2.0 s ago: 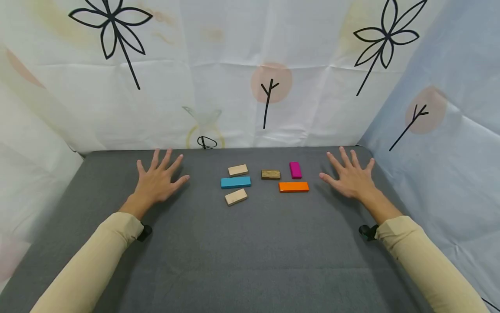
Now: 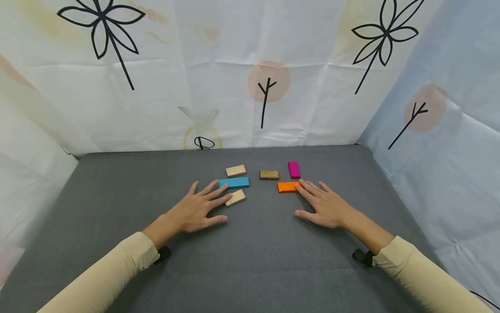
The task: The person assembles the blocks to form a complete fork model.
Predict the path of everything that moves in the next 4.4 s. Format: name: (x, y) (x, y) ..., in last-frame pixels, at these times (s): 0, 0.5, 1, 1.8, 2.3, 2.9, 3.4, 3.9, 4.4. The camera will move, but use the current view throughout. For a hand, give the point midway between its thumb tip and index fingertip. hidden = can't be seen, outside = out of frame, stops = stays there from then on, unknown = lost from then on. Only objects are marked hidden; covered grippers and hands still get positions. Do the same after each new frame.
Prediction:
light wooden block: (235, 198) (238, 202) (244, 205) (251, 213) (256, 220) (256, 219) (262, 224) (267, 227) (269, 228)
long orange block: (292, 187) (289, 189) (286, 190) (278, 195) (274, 195) (273, 194) (271, 195) (269, 198) (268, 200)
left hand: (228, 207) (232, 214) (240, 220) (247, 227) (252, 235) (249, 224) (256, 234) (262, 240) (264, 242)

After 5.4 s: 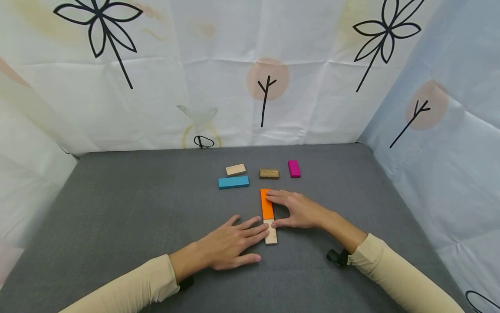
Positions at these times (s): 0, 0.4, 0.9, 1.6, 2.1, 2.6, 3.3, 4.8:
left hand: (265, 245) (265, 246) (265, 250) (264, 250) (264, 251) (258, 239) (222, 191) unknown
right hand: (267, 213) (267, 216) (267, 220) (267, 225) stops

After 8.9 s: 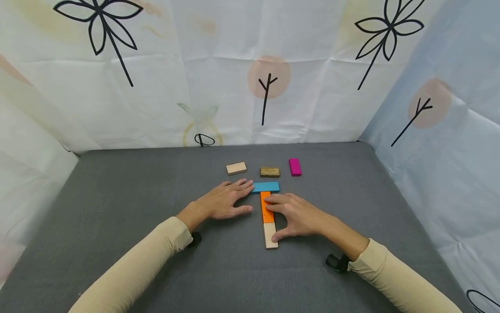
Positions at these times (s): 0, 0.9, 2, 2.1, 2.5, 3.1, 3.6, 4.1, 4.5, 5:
right hand: (267, 225) (267, 225) (265, 211) stops

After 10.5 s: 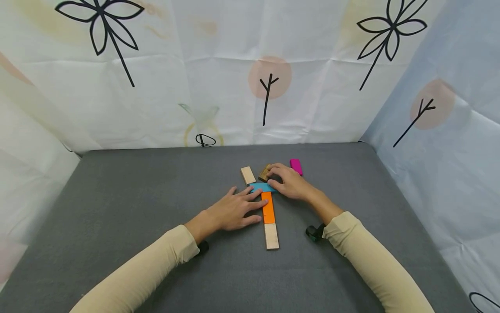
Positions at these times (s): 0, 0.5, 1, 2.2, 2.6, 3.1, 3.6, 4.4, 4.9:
magenta block: (296, 167) (296, 167) (296, 167) (296, 167) (296, 167) (296, 167) (296, 168) (286, 171) (281, 173)
right hand: (267, 180) (266, 179) (265, 183) (266, 184) (265, 183) (289, 170) (297, 168) (287, 173) (281, 175)

